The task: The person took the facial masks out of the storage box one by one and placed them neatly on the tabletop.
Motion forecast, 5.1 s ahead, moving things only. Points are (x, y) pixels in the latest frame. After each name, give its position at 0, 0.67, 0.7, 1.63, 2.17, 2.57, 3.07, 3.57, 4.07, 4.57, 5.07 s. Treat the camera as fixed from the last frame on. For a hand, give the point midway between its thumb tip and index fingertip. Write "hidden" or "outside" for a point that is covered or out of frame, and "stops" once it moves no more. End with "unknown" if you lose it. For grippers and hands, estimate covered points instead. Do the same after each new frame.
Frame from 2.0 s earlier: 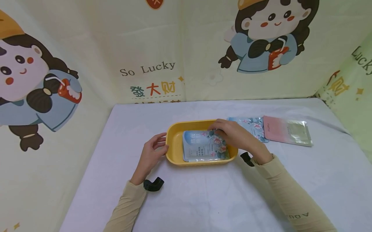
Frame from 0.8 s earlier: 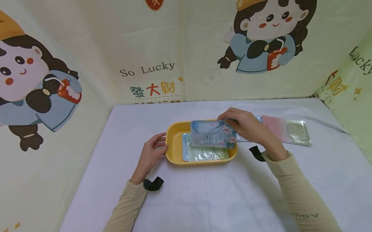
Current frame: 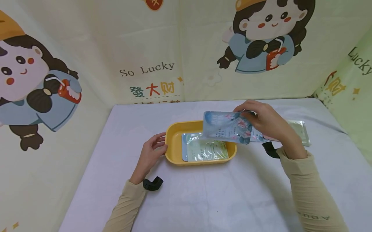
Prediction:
blue mask packet with pink flowers: (227, 127) (234, 128) (236, 128) (252, 129) (258, 131) (263, 132) (262, 138) (257, 140) (257, 144) (254, 143) (253, 146)
right hand: (239, 115) (252, 114) (253, 115) (266, 117) (273, 119) (277, 120) (272, 128) (269, 131) (266, 134) (262, 138) (260, 141)

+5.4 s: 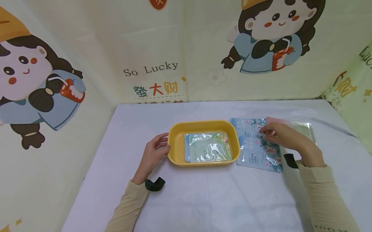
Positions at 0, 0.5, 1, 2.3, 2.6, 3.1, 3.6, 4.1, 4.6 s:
right hand: (263, 138) (253, 133) (240, 131) (214, 143) (212, 145) (211, 147) (212, 147) (211, 146) (211, 140)

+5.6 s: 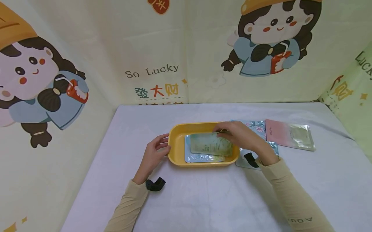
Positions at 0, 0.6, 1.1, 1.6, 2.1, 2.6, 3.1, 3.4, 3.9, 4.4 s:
green mask packet: (211, 144) (217, 137) (227, 134) (238, 134) (249, 135) (262, 138) (274, 142) (281, 146) (292, 154) (294, 155)
right hand: (216, 136) (226, 129) (235, 126) (247, 125) (258, 127) (273, 129) (285, 133) (289, 136) (295, 141) (297, 145)

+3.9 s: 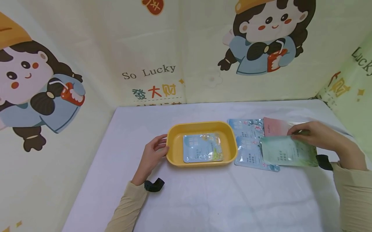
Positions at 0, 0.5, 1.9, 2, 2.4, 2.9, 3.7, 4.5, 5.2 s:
right hand: (293, 139) (294, 143) (282, 128) (279, 127) (263, 125) (244, 124) (218, 132) (206, 141) (206, 144)

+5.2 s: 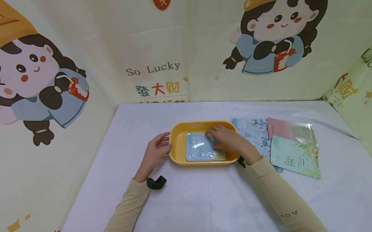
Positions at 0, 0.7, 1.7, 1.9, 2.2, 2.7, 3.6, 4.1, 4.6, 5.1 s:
light blue mask packet with yellow flowers: (206, 147) (206, 147) (209, 144) (211, 141) (215, 140) (224, 136) (250, 148) (261, 156) (263, 168) (260, 176)
right hand: (209, 144) (212, 139) (215, 133) (217, 132) (223, 130) (235, 127) (263, 136) (273, 143) (272, 156) (268, 162)

